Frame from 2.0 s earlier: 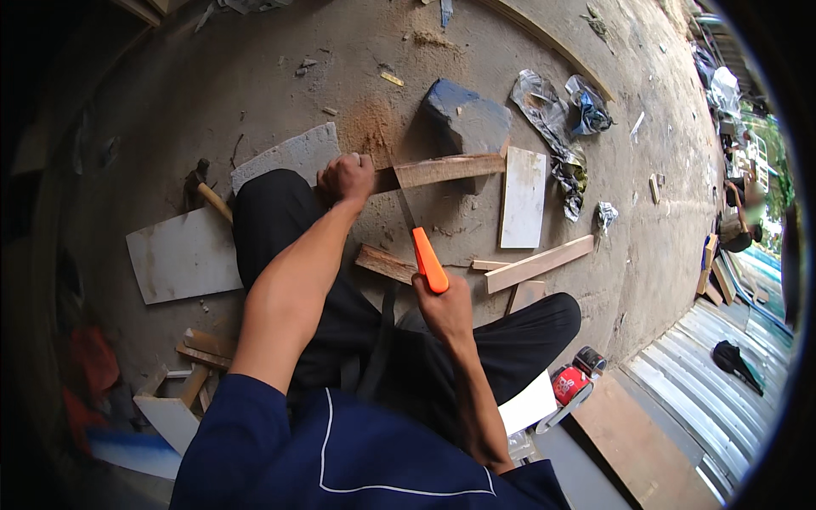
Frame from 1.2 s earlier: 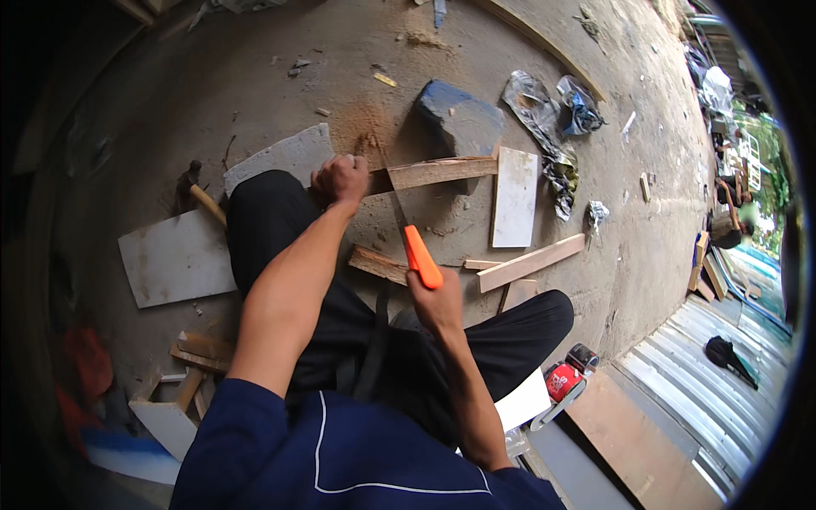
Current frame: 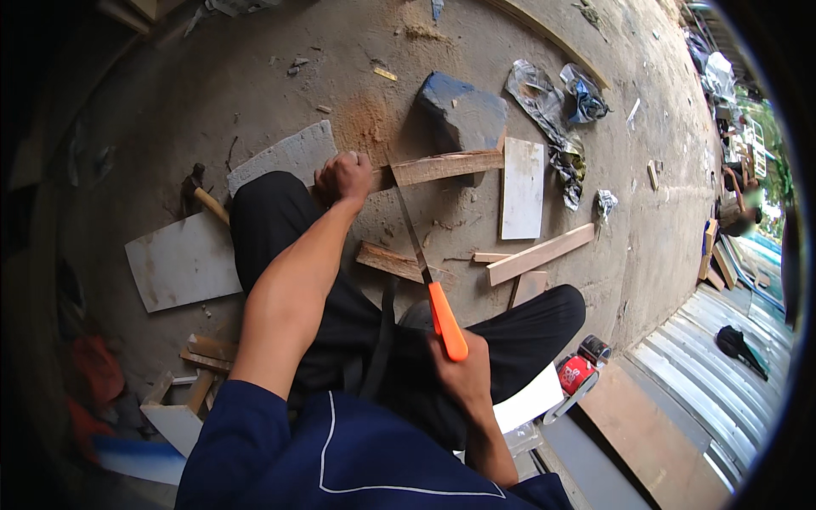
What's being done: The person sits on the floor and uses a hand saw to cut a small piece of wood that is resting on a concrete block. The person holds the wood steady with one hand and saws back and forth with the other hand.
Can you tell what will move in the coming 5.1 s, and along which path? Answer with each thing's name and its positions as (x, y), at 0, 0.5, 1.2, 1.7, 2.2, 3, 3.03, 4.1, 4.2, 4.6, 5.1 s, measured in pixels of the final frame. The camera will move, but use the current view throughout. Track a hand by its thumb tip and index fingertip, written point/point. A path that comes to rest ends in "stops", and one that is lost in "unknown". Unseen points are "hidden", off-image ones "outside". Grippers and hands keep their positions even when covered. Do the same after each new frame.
hand saw with orange handle: (425, 270) (428, 282) (411, 226) (417, 257) (453, 270) (498, 237) (496, 237) (417, 228) (416, 232) (422, 233) (413, 257)
left hand: (359, 160)/(355, 171) (359, 159)/(355, 169) (365, 156)/(360, 166) (362, 167)/(359, 177) (355, 154)/(351, 168) (395, 186)/(378, 155) (394, 184)/(377, 153) (377, 167)/(362, 157) (379, 166)/(363, 157) (379, 163)/(362, 161) (368, 158)/(361, 167)
right hand: (431, 335)/(439, 336) (435, 347)/(441, 347) (415, 283)/(425, 289) (421, 316)/(428, 317) (455, 337)/(460, 335) (487, 293)/(492, 294) (486, 292)/(490, 293) (421, 285)/(429, 283) (418, 287)/(426, 286) (423, 289)/(430, 292) (412, 315)/(419, 315)

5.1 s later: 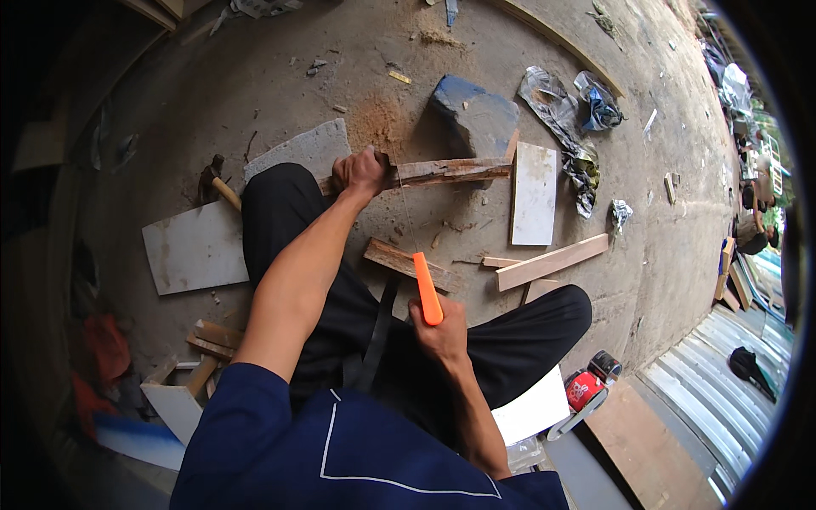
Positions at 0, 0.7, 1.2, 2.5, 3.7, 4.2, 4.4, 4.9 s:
hand saw with orange handle: (416, 246) (492, 239) (454, 246) (453, 223) (411, 225) (413, 228) (415, 233) (436, 271)
long weathered wooden plank: (416, 173) (401, 169) (399, 164) (401, 177) (402, 162) stops
left hand: (379, 153)/(372, 162) (396, 184)/(380, 161) (395, 182)/(378, 153) (395, 180)/(377, 172) (381, 168)/(368, 164) stops
right hand: (412, 304)/(419, 306) (488, 297)/(489, 307) (450, 301)/(455, 300) (443, 277)/(446, 287) (415, 278)/(419, 273) (418, 283)/(424, 280) (419, 286)/(425, 284) (444, 323)/(448, 324)

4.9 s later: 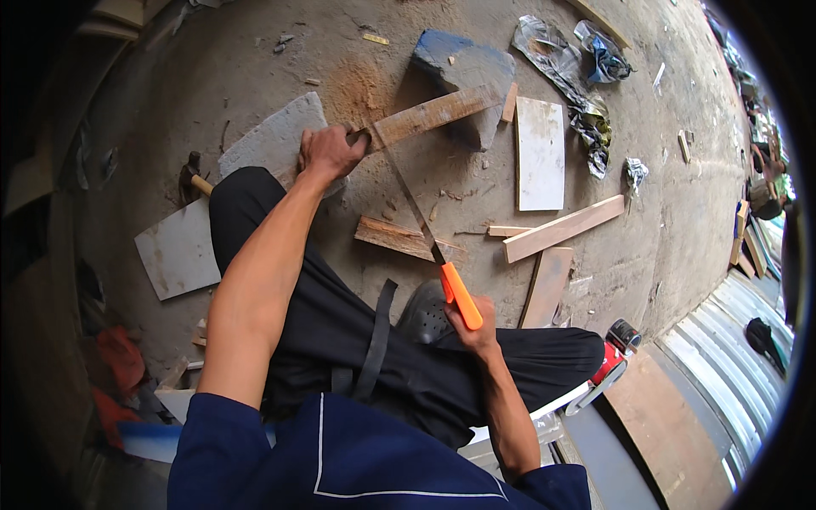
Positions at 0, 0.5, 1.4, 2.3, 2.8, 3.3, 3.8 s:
hand saw with orange handle: (435, 250) (434, 206) (403, 170) (404, 167) (430, 176) (459, 237) (429, 167)
left hand: (365, 135)/(353, 135) (373, 140)/(350, 128) (374, 127)/(358, 127) (367, 130)/(353, 134) (357, 124)/(348, 135) (362, 116)/(355, 135) (375, 120)/(360, 134)
right hand: (446, 308)/(451, 308) (433, 261)/(440, 258) (410, 225)/(414, 220) (420, 232)/(427, 231) (450, 239)/(456, 241) (477, 303)/(487, 303) (435, 225)/(445, 228)

